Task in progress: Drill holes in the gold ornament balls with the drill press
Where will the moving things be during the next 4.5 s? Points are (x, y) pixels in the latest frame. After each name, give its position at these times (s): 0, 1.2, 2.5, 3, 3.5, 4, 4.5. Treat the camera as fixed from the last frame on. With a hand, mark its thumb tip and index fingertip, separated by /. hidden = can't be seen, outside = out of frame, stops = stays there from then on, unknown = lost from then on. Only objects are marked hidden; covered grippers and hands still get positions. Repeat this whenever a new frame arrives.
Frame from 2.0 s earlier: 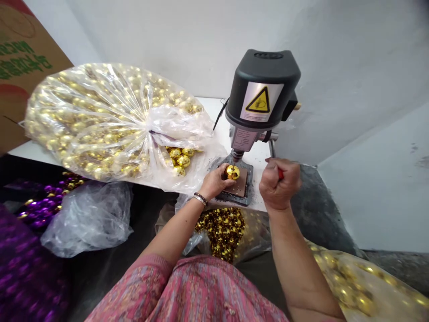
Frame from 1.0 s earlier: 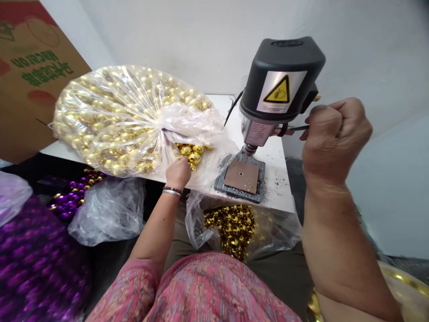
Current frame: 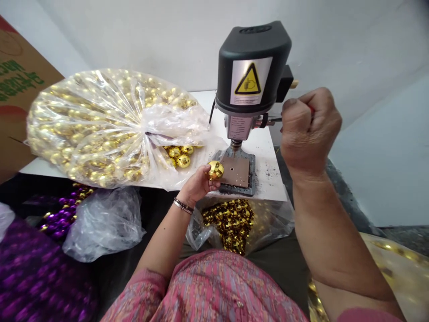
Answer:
drill press lever with red grip: (284, 118) (285, 96) (281, 147) (288, 116) (288, 119) (287, 121) (287, 122)
gold ornament ball: (215, 170) (237, 162) (233, 164) (230, 166) (227, 228) hidden hidden
left hand: (214, 165)/(216, 169) (236, 172)/(233, 158) (238, 173)/(236, 163) (237, 176)/(235, 161) (188, 161)/(184, 151) (189, 158)/(188, 160) (204, 147)/(203, 152)
right hand: (291, 100)/(296, 116) (298, 40)/(294, 68) (275, 147)/(271, 147) (295, 99)/(295, 114) (297, 97)/(296, 113) (289, 105)/(291, 118) (286, 109)/(287, 119)

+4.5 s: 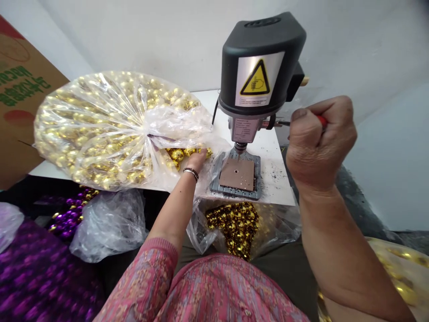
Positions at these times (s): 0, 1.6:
drill press lever with red grip: (298, 123) (295, 98)
gold ornament ball: (206, 153) (238, 166)
left hand: (207, 148)/(206, 153) (240, 175)/(237, 157)
right hand: (298, 109)/(297, 119) (308, 27)/(313, 53)

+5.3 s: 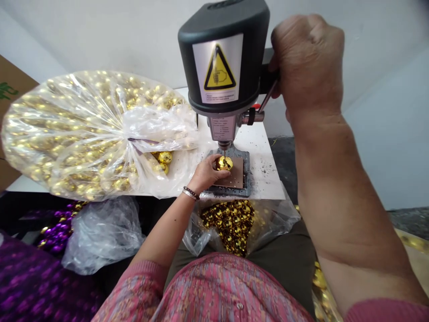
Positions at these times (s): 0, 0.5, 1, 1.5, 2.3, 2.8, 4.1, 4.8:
drill press lever with red grip: (272, 89) (275, 122) (274, 136) (270, 147) (280, 104) (277, 109) (273, 89) (272, 91)
gold ornament ball: (225, 165) (227, 164) (227, 165) (228, 165) (229, 178) hidden hidden hidden
left hand: (229, 173)/(224, 157) (230, 174)/(225, 156) (230, 175)/(224, 156) (230, 175)/(226, 156) (229, 190)/(230, 169) (168, 159)/(168, 157) (220, 164)/(220, 158) (228, 164)/(227, 163)
right hand: (280, 22)/(278, 48) (269, 118)/(275, 126) (261, 132)/(264, 139) (263, 147)/(260, 148) (289, 74)/(290, 91) (281, 85)/(284, 98) (283, 21)/(284, 48) (287, 18)/(283, 47)

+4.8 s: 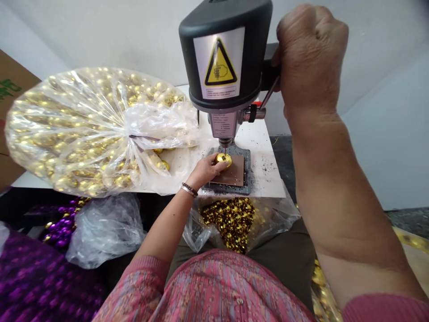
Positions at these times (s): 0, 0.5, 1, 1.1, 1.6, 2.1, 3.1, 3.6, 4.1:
drill press lever with red grip: (273, 88) (275, 87) (274, 129) (273, 135) (271, 142) (276, 101) (275, 108) stops
gold ornament ball: hidden hidden hidden hidden hidden hidden (167, 162) (208, 165) (211, 167)
left hand: (228, 162)/(227, 161) (231, 168)/(229, 159) (231, 169)/(228, 156) (231, 169)/(230, 157) (232, 169)/(230, 158) (232, 172)/(228, 158) (171, 168)/(167, 157) (207, 166)/(209, 160) (205, 155)/(214, 162)
right hand: (289, 12)/(285, 42) (276, 35)/(293, 55) (267, 125)/(270, 136) (264, 130)/(266, 139) (265, 145)/(260, 144) (290, 71)/(286, 94) (281, 81)/(279, 98) (281, 75)/(273, 98) (282, 72)/(275, 102)

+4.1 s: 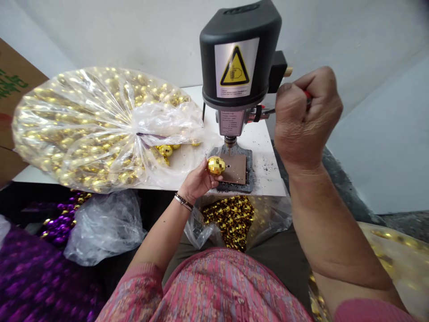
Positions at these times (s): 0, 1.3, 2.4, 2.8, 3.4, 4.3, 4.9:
drill press lever with red grip: (280, 109) (281, 107) (276, 89) (278, 87) (276, 125) (271, 140) (276, 105)
gold ornament ball: (215, 165) (225, 160) (223, 158) (229, 161) (230, 161) (231, 161) (226, 173)
left hand: (209, 154)/(218, 161) (232, 164)/(230, 161) (230, 163)/(226, 158) (234, 170)/(230, 155) (233, 171)/(231, 155) (234, 170)/(233, 158) (230, 187)/(228, 167)
right hand: (289, 77)/(280, 103) (281, 85)/(295, 103) (298, 18)/(303, 38) (284, 22)/(299, 45) (269, 125)/(267, 136) (261, 142)/(265, 148) (278, 70)/(283, 95)

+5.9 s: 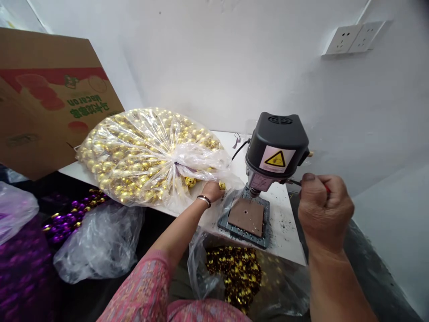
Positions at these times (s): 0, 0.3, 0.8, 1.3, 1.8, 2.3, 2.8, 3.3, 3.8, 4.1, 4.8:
drill press lever with red grip: (303, 184) (305, 185) (303, 184) (304, 168) (302, 164) (303, 197) (299, 204) (305, 186) stops
gold ornament ball: (221, 185) (221, 199) (234, 207) (239, 202) (246, 205) (248, 206) (248, 206) (247, 207) (245, 274) hidden hidden
left hand: (223, 190)/(223, 186) (220, 199)/(223, 193) (241, 213)/(239, 203) (246, 209)/(243, 198) (250, 216)/(248, 197) (251, 217)/(249, 198) (251, 217)/(250, 200) (251, 218)/(249, 202) (211, 186)/(213, 181) (196, 188)/(196, 180) (232, 200)/(233, 200)
right hand: (306, 169)/(307, 187) (309, 173)/(310, 187) (310, 173)/(305, 184) (313, 135)/(318, 156) (318, 130)/(314, 149) (298, 193)/(297, 197) (292, 203)/(290, 202) (306, 181)/(306, 188) unknown

